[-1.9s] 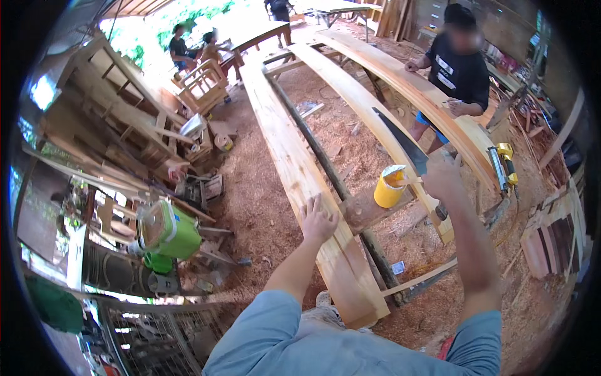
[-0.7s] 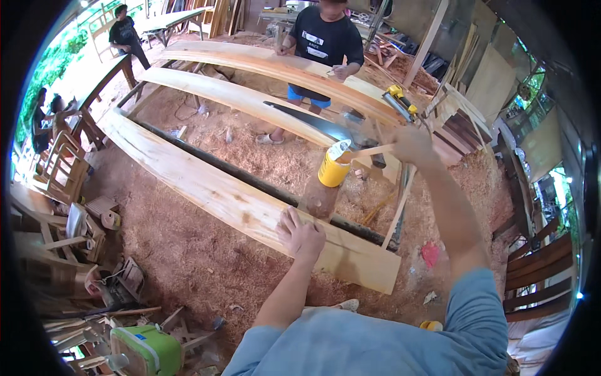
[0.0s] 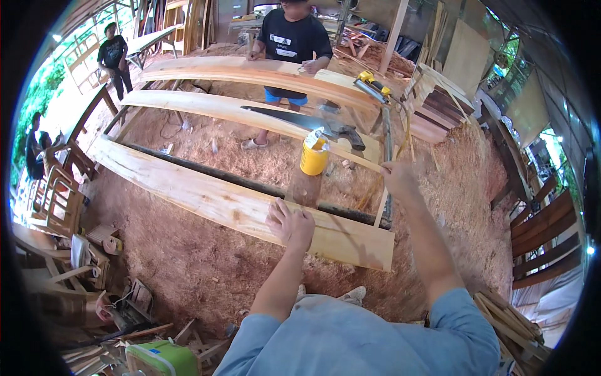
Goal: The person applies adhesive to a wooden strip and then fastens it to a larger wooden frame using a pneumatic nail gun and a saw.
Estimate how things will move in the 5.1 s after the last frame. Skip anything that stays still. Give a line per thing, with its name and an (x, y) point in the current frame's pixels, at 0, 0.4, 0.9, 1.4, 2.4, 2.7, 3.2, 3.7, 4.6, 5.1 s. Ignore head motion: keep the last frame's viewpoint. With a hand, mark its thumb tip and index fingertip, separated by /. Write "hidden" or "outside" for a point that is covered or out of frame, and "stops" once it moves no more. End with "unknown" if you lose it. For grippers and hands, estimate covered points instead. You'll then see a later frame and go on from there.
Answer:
flat wooden glue spreader stick: (366, 164) (363, 157) (412, 221) (417, 289) (399, 287) (396, 282) (362, 279) (358, 277) (358, 281) (366, 279)
right hand: (382, 167)/(384, 165) (383, 159)/(383, 155) (411, 241)/(408, 239) (407, 300)/(410, 296) (400, 297)/(395, 289) (397, 293)/(394, 283) (364, 292)/(360, 281) (360, 288)/(358, 277) (360, 293)/(360, 281) (368, 295)/(367, 283)

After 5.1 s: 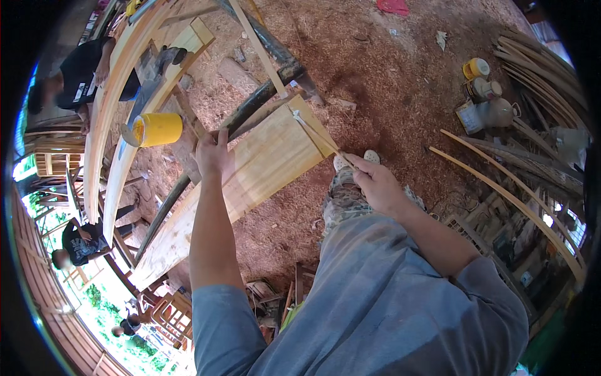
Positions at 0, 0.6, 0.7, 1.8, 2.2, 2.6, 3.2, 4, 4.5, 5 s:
flat wooden glue spreader stick: (337, 152) (338, 149) (338, 150) (325, 153) (331, 159) (336, 163) (334, 169) (344, 179) (345, 188) (344, 185)
right hand: (355, 169)/(344, 153) (353, 166)/(344, 148) (350, 166)/(341, 148) (333, 163)/(324, 146) (340, 173)/(332, 154) (344, 177)/(336, 158) (348, 188)/(340, 170) (356, 203)/(349, 186) (361, 210)/(355, 191) (357, 208)/(349, 190)

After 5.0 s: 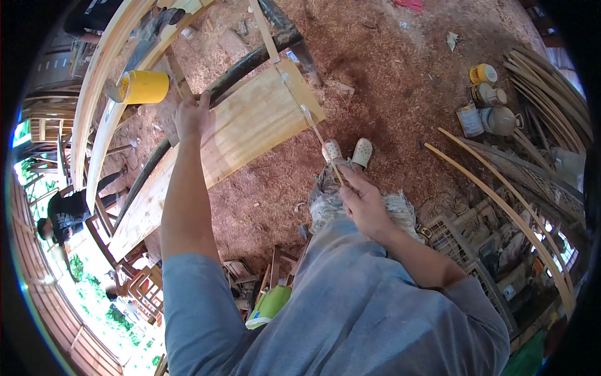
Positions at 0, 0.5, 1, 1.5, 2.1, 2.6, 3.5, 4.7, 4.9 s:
flat wooden glue spreader stick: (331, 162) (332, 168) (323, 171) (329, 161) (337, 169) (339, 169) (337, 161) (321, 135) (321, 131)
right hand: (343, 189)/(336, 168) (345, 199)/(340, 178) (339, 200)/(337, 178) (339, 195)/(336, 171) (347, 189)/(345, 163) (345, 189)/(342, 165) (345, 175)/(338, 159) (324, 139)/(317, 126) (322, 134)/(315, 122)

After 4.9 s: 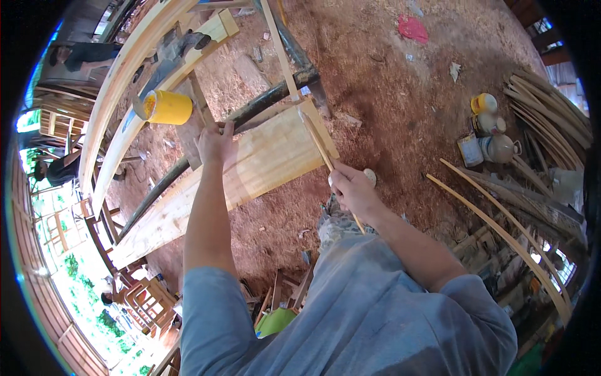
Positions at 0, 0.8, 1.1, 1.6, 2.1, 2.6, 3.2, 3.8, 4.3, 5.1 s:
flat wooden glue spreader stick: (332, 167) (430, 152) (444, 138) (448, 91) (399, 47) (404, 72) (204, 58) (173, 78) (182, 36) (178, 54)
long thin wooden strip: (279, 49) (279, 49) (279, 49) (279, 49) (279, 49) (286, 36) (141, 144) (177, 114) (171, 155) (195, 104)
left hand: (230, 121)/(225, 126) (314, 140)/(293, 119) (333, 150)/(316, 125) (277, 143)/(276, 137) (270, 77)/(266, 88) (298, 51)/(295, 53) (167, 135)/(171, 135) (196, 104)/(198, 107) (185, 144)/(182, 137) (200, 89)/(204, 92)
right hand: (333, 170)/(326, 158) (436, 160)/(429, 146) (448, 146)/(442, 131) (447, 93)/(439, 92) (404, 53)/(407, 65) (404, 82)/(398, 81) (222, 50)/(218, 41) (175, 70)/(175, 65) (184, 31)/(185, 32) (179, 54)/(173, 51)

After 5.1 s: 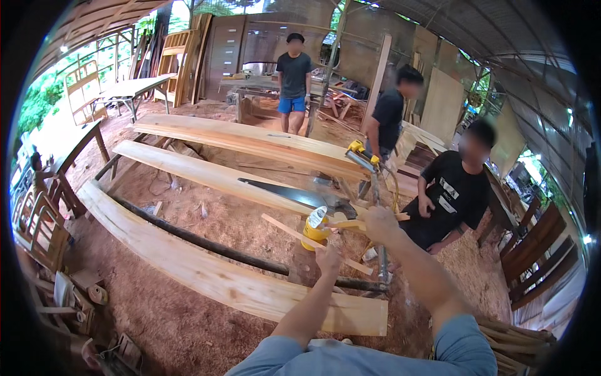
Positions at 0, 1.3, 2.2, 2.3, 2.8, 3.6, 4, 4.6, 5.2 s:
flat wooden glue spreader stick: (362, 222) (398, 289) (350, 232) (351, 231) (352, 236) (350, 245) (390, 280) (433, 315) (425, 323)
long thin wooden strip: (317, 245) (304, 205) (315, 249) (314, 249) (312, 249) (269, 266) (266, 258) (364, 275) (400, 283)
left hand: (328, 242)/(327, 245) (300, 210)/(311, 221) (319, 237)/(315, 237) (318, 237)/(315, 237) (315, 240)/(314, 242) (271, 257)/(280, 253) (262, 264)/(280, 265) (350, 241)/(360, 245) (396, 238)/(404, 241)
right hand: (365, 224)/(361, 217) (403, 307)/(400, 298) (363, 235)/(356, 231) (365, 235)/(358, 230) (363, 241)/(356, 233) (356, 253)/(353, 243) (394, 283)/(385, 282) (439, 320)/(432, 318) (431, 326)/(429, 317)

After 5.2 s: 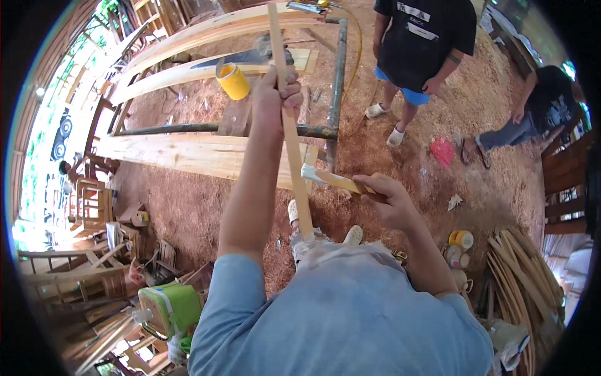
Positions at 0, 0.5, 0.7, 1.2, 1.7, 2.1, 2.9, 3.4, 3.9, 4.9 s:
flat wooden glue spreader stick: (349, 185) (364, 178) (357, 169) (381, 165) (377, 179) (391, 167) (384, 192) (387, 194) (374, 196) (375, 183)
long thin wooden strip: (288, 118) (297, 135) (315, 132) (328, 130) (331, 130) (333, 129) (333, 127) (333, 127) (329, 126) (323, 128)
left hand: (271, 63)/(286, 65) (282, 69)/(292, 74) (304, 68)/(316, 76) (323, 67)/(334, 77) (327, 67)/(339, 76) (332, 68)/(344, 78) (331, 64)/(343, 75) (331, 65)/(342, 78) (325, 65)/(337, 73) (318, 64)/(328, 71)
right hand: (364, 195)/(356, 177) (380, 187)/(369, 170) (376, 179)/(365, 163) (395, 178)/(388, 162) (385, 190)/(375, 176) (395, 176)/(386, 161) (390, 191)/(378, 178) (392, 192)/(382, 179) (383, 201)/(372, 188) (387, 195)/(378, 179)

